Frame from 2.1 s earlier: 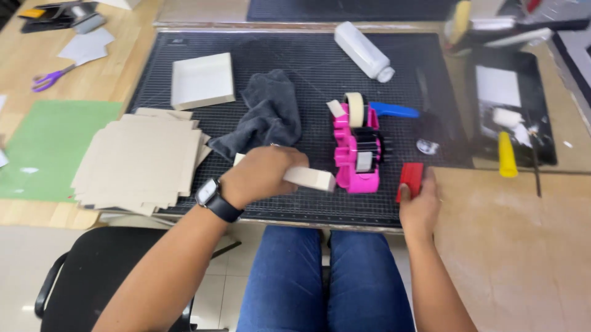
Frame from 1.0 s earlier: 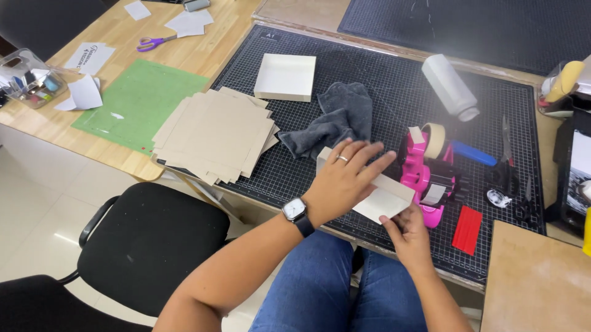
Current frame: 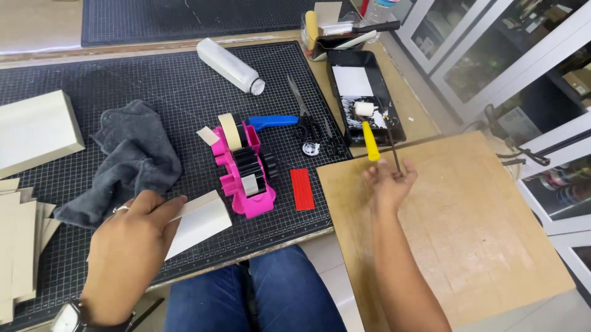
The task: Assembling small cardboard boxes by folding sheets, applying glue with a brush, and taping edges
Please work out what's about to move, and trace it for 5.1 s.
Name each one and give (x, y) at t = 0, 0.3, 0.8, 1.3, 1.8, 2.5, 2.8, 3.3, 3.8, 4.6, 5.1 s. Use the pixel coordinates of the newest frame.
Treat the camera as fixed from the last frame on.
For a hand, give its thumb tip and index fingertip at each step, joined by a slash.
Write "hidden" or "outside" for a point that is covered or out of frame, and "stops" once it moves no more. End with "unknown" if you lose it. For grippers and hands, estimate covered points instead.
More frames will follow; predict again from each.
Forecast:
thin dark glue brush: (392, 145) (405, 139) (390, 110) (391, 95) (390, 138) (397, 141) (414, 136) (404, 144) (403, 144) (417, 147) (306, 234)
yellow-handled glue roller: (368, 134) (368, 134) (366, 113) (371, 106) (368, 135) (361, 134) stops
left hand: (176, 217)/(181, 204) (175, 221)/(182, 203) (175, 226)/(185, 206) (176, 226)/(185, 207) (178, 229)/(187, 206) (176, 230)/(186, 209) (176, 232)/(186, 210) (180, 228)/(184, 211) (189, 225)/(188, 203) (200, 213)/(193, 214) (201, 214)/(193, 214)
right hand: (381, 161)/(404, 161) (408, 134)/(411, 136) (379, 118)/(384, 121) (382, 118)/(384, 112) (372, 146)/(381, 149) (371, 153)/(384, 154) (416, 144)/(415, 136) (406, 151)/(402, 146) (408, 151)/(402, 146) (416, 151)/(424, 148) (310, 232)/(306, 228)

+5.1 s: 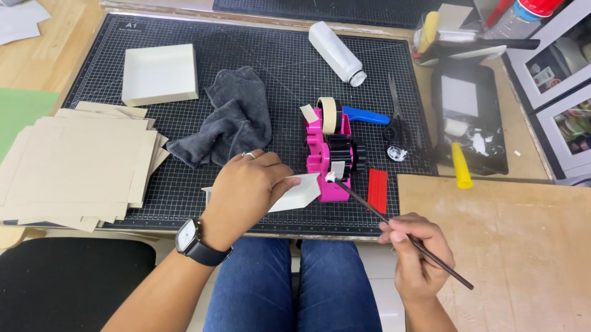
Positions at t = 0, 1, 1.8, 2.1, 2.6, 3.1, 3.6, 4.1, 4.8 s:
thin dark glue brush: (401, 232) (391, 229) (407, 239) (420, 240) (522, 174) (514, 173) (505, 173) (498, 172) (498, 172)
left hand: (296, 181)/(287, 179) (296, 181)/(287, 181) (297, 180)/(287, 180) (296, 180)/(288, 179) (297, 180)/(287, 179) (292, 179)/(289, 174) (306, 176)/(307, 168) (311, 171)/(307, 165) (324, 201)/(308, 169)
right hand: (399, 232)/(395, 227) (387, 229)/(385, 224) (403, 237)/(399, 233) (417, 240)/(410, 236) (516, 170)/(521, 172) (455, 186)/(464, 173) (327, 214)/(335, 174) (313, 193)/(315, 173) (313, 195)/(313, 173)

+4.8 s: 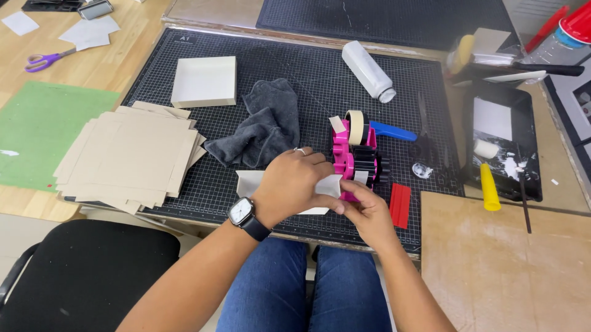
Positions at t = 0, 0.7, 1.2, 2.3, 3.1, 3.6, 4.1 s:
left hand: (344, 207)/(331, 177) (338, 202)/(337, 185) (334, 201)/(337, 181) (330, 209)/(338, 180) (328, 199)/(334, 181) stops
right hand: (333, 203)/(336, 182) (329, 202)/(338, 184) (329, 202)/(337, 184) (327, 202)/(334, 184) (325, 201)/(333, 181) (368, 186)/(375, 181) (372, 184)/(376, 188)

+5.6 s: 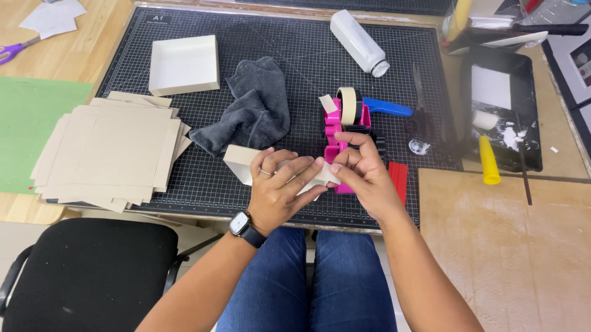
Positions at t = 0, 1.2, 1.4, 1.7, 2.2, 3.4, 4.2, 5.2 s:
shallow cardboard box: (277, 170) (273, 170) (273, 170) (273, 172) (272, 172) (283, 177) (264, 182) (263, 181)
thin dark glue brush: (524, 168) (524, 168) (524, 168) (524, 168) (524, 168) (524, 168) (526, 180) (560, 214)
small piece of masking tape: (330, 172) (322, 178) (322, 179) (321, 181) (320, 181) hidden hidden hidden
left hand: (323, 184)/(323, 162) (319, 187)/(321, 172) (319, 187)/(321, 173) (319, 190)/(320, 175) (321, 190)/(322, 170) (308, 191)/(310, 133) (315, 196)/(312, 172) (313, 201)/(314, 178)
right hand: (335, 168)/(339, 136) (331, 178)/(335, 157) (329, 180)/(334, 160) (328, 175)/(324, 169) (334, 182)/(330, 173) (308, 210)/(301, 209) (505, 188)/(540, 179) (569, 215)/(555, 205)

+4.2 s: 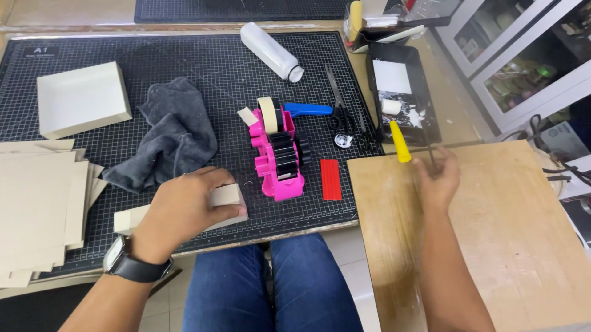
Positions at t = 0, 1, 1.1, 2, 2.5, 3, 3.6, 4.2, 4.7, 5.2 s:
shallow cardboard box: (183, 210) (184, 209) (183, 210) (185, 208) (184, 209) (183, 209) (182, 209) (190, 205) (190, 202) (193, 199)
thin dark glue brush: (429, 152) (448, 178) (419, 196) (319, 232) (316, 216) (314, 222) (316, 215) (441, 150) (419, 149) (419, 149)
left hand: (241, 212)/(234, 188) (241, 217)/(238, 193) (241, 217)/(237, 196) (242, 217)/(238, 194) (242, 217)/(236, 195) (241, 217)/(239, 195) (241, 218)/(238, 196) (235, 236)/(245, 213) (233, 234)/(241, 212) (224, 239)/(240, 189)
right hand: (415, 162)/(438, 149) (453, 177)/(444, 170) (426, 193)/(416, 192) (347, 238)/(330, 234) (345, 221)/(330, 217) (343, 227)/(326, 223) (347, 220)/(332, 215) (446, 149)/(443, 149) (389, 199)/(389, 201) (239, 234)/(240, 223)

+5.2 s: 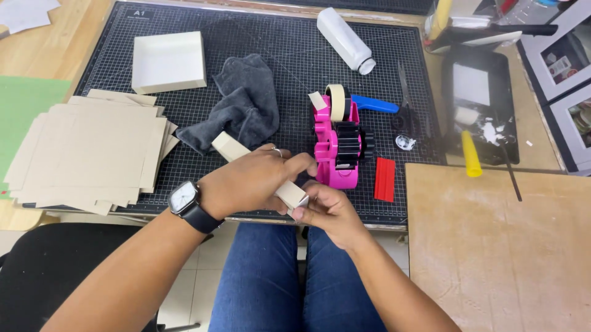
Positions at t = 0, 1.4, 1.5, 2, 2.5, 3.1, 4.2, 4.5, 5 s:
shallow cardboard box: (260, 172) (270, 155) (273, 154) (277, 154) (278, 154) (277, 154) (272, 154) stops
small piece of masking tape: hidden hidden hidden hidden hidden hidden (337, 154) (338, 151) (296, 198)
left hand: (282, 215)/(308, 171) (294, 203)/(293, 172) (296, 202)/(297, 174) (297, 197)/(301, 178) stops
right hand: (294, 213)/(297, 204) (295, 198)/(310, 184) (299, 196)/(314, 184) (300, 196)/(318, 184) (301, 196)/(320, 185) (324, 191)/(337, 177) (359, 104)/(370, 113) (350, 153)/(359, 152) (319, 198)/(329, 165)

